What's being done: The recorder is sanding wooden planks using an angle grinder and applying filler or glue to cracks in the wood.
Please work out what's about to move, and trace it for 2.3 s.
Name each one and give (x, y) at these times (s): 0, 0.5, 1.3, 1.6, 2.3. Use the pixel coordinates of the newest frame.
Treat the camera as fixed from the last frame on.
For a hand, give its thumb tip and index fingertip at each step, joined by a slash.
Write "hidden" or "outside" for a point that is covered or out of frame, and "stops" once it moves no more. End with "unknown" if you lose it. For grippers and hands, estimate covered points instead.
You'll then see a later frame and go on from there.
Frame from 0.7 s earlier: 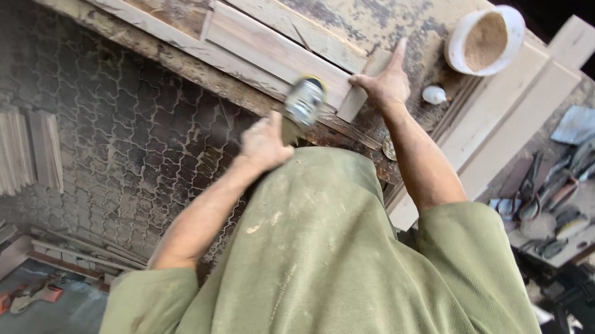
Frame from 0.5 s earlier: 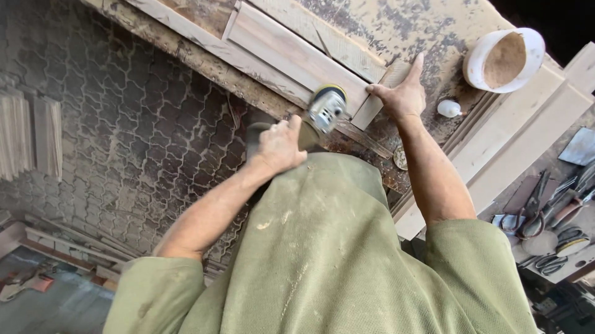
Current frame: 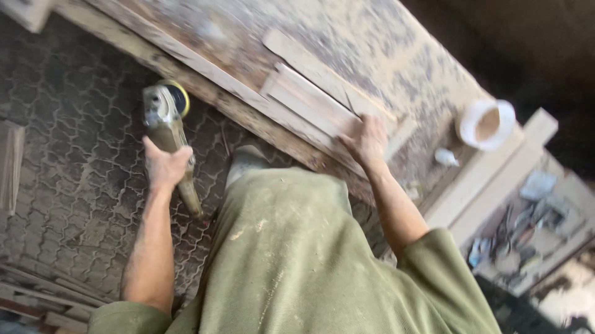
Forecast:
angle grinder with yellow sanding pad: (167, 132) (179, 198) (172, 188) (159, 183) (189, 175)
short pale wooden plank: (318, 109) (281, 99) hidden hidden hidden
long pale wooden plank: (493, 190) (493, 190) (493, 190) (493, 190) (472, 206)
left hand: (189, 151)/(155, 135) (187, 186)/(192, 192) (185, 194)/(188, 190) (173, 187)/(167, 192) (198, 179)/(187, 182)
right hand: (342, 137)/(360, 119) (299, 108)/(300, 99) (189, 136)/(188, 118) (393, 185)/(411, 178) (423, 222)/(424, 230)

